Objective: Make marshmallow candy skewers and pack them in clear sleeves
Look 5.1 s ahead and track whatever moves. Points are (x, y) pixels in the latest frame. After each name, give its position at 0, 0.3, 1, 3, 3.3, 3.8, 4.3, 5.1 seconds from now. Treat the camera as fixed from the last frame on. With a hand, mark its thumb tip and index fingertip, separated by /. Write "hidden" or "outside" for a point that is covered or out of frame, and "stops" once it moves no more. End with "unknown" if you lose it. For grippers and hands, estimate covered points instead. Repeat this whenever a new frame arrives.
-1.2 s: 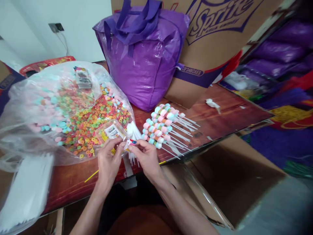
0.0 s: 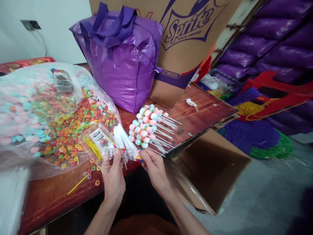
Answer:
clear printed candy sleeve: (124, 154) (118, 151) (121, 148) (108, 143) (113, 142) (116, 142) (118, 145) (121, 147)
pastel marshmallow skewer: hidden hidden (138, 138) (129, 150) (127, 148) (125, 150) (124, 153) (127, 149)
left hand: (120, 148)/(116, 146) (109, 144)/(108, 148) (111, 142)/(110, 144) (99, 136)/(104, 136) (114, 138)/(118, 140) (116, 138)/(121, 141) (114, 138)/(120, 140) (121, 140)/(124, 144)
right hand: (141, 150)/(144, 163) (143, 144)/(139, 152) (138, 140)/(139, 156) (144, 155)/(140, 158) (140, 157)/(135, 159) (135, 159)/(134, 165) (131, 166)/(130, 169) (140, 155)/(135, 158)

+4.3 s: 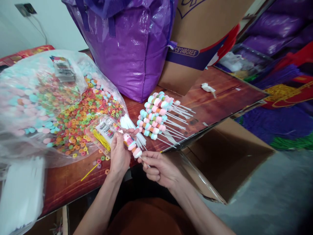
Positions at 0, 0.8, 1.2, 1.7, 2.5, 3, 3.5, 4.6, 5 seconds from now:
clear printed candy sleeve: (126, 138) (128, 139) (128, 139) (128, 139) (121, 132) (118, 138) (75, 145) (94, 136) (94, 135)
pastel marshmallow skewer: (133, 146) (135, 142) (135, 142) (130, 141) (121, 132) (118, 139) (76, 147) (94, 137) (95, 136)
stack of printed sleeves: (107, 127) (107, 127) (107, 127) (107, 127) (107, 127) (107, 127) (101, 131) (110, 132) (109, 131)
left hand: (120, 130)/(127, 132) (128, 132)/(131, 136) (119, 128)/(129, 135) (127, 132)/(133, 136) (131, 138)/(137, 140) (129, 147)/(138, 142) (82, 153)/(87, 155) (96, 145)/(99, 139) (96, 144)/(97, 139)
right hand: (140, 159)/(139, 161) (149, 148)/(144, 150) (153, 148)/(146, 150) (145, 151)/(139, 152) (134, 151)/(134, 159) (128, 153)/(133, 162) (115, 137)/(114, 134) (115, 139)/(115, 139) (117, 137)/(116, 139)

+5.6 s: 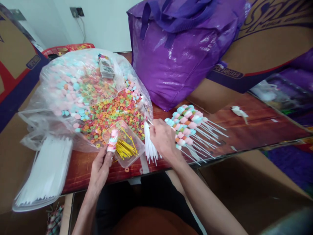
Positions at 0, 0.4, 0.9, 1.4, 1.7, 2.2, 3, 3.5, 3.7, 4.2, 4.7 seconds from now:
clear printed candy sleeve: (113, 140) (115, 141) (118, 140) (111, 139) (114, 135) (134, 135) (139, 133) (151, 138) (149, 137) (148, 136) (167, 159)
pastel marshmallow skewer: (113, 142) (115, 143) (118, 141) (111, 140) (114, 137) (134, 136) (138, 135) (150, 139) (149, 138) (147, 137) (168, 160)
stack of printed sleeves: (151, 124) (138, 125) (143, 127) stops
gold twist tie: hidden hidden hidden hidden hidden (129, 150) (137, 147) (144, 153) (144, 153) (147, 153) (181, 170)
left hand: (111, 151)/(111, 145) (113, 153)/(113, 146) (117, 151)/(117, 143) (111, 151)/(106, 147) (114, 149)/(112, 147) (132, 146)/(130, 146) (134, 144)/(130, 151) (143, 151)/(143, 151) (146, 153)/(142, 151) (150, 150)/(144, 153) (165, 153)/(172, 167)
right hand: (153, 126)/(150, 127) (141, 131)/(143, 124) (140, 144)/(136, 143) (137, 142)/(135, 144) (141, 140)/(137, 141) (131, 149)/(135, 153) (140, 148)/(140, 152) (148, 150)/(148, 154) (147, 150)/(151, 157) (152, 155)/(146, 155) (184, 164)/(180, 168)

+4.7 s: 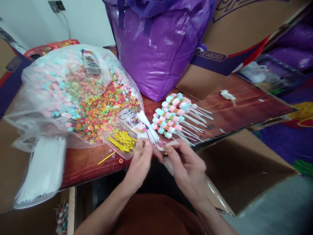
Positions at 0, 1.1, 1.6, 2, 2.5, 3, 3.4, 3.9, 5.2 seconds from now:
stack of printed sleeves: (133, 121) (133, 121) (133, 121) (133, 121) (133, 121) (133, 121) (133, 121) (125, 116) (124, 128)
clear tray of gold twist ties: (119, 138) (119, 138) (121, 137) (130, 148) (139, 110) stops
clear printed candy sleeve: hidden hidden hidden (125, 115) (116, 123) (121, 131) (124, 140) (104, 142) (123, 143)
left hand: (149, 139)/(158, 152) (141, 126)/(138, 127) (138, 126)/(137, 126) (127, 113)/(127, 116) (119, 125)/(113, 123) (124, 132)/(121, 130) (120, 138)/(118, 138) (105, 140)/(104, 142) (123, 138)/(122, 141)
right hand: (168, 147)/(165, 152) (190, 148)/(196, 148) (131, 154)/(131, 147) (142, 160)/(139, 158) (142, 122)/(144, 121) (133, 137)/(132, 134) (129, 140)/(133, 150) (135, 128)/(133, 127) (138, 139)/(140, 148)

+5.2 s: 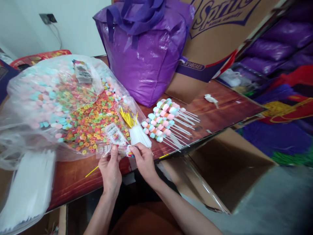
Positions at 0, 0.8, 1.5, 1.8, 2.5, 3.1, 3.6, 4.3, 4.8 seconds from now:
clear printed candy sleeve: (117, 151) (106, 141) (106, 141) (107, 141) (109, 140) (114, 140) (115, 141) (118, 141) (118, 142)
pastel marshmallow skewer: (153, 133) (155, 136) (133, 149) (134, 150) (129, 147) (128, 148) (126, 146) (121, 143) (122, 144)
left hand: (117, 146)/(116, 149) (107, 137)/(108, 141) (108, 137)/(107, 141) (110, 137)/(111, 138) (118, 138)/(118, 139) (119, 139)/(120, 139) (116, 137)/(119, 141) (123, 140)/(127, 144) (119, 137)/(124, 142)
right hand: (132, 146)/(134, 156) (168, 148)/(164, 150) (156, 158)/(151, 159) (155, 156)/(152, 160) (146, 159)/(141, 160) (145, 158)/(139, 159) (144, 156)/(137, 156) (136, 155)/(128, 150) (137, 154)/(131, 154)

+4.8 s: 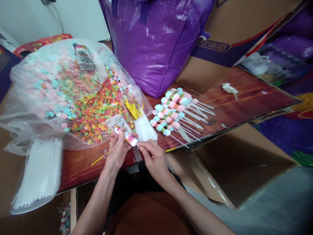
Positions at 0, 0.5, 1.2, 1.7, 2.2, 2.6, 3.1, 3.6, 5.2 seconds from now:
clear printed candy sleeve: (122, 133) (122, 134) (118, 134) (93, 145) (61, 146) (88, 139) (77, 139) (73, 143) (77, 142)
pastel marshmallow skewer: (126, 136) (124, 135) (117, 134) (93, 145) (62, 148) (88, 140) (77, 140) (73, 144) (77, 143)
gold twist tie: (98, 160) (98, 160) (98, 160) (98, 160) (98, 160) (98, 160) (98, 160) hidden (94, 149)
left hand: (124, 129)/(128, 133) (126, 132)/(132, 136) (129, 138)/(136, 138) (106, 157)/(111, 152) (71, 160)/(68, 166) (91, 150)/(91, 155) (82, 152)/(76, 154) (79, 155)/(72, 157) (82, 155)/(77, 157)
right hand: (142, 146)/(136, 146) (138, 150)/(131, 143) (134, 151)/(138, 163) (108, 152)/(111, 168) (96, 165)/(96, 168) (105, 146)/(104, 149) (99, 156)/(101, 158) (92, 157)/(94, 158) (102, 153)/(102, 155)

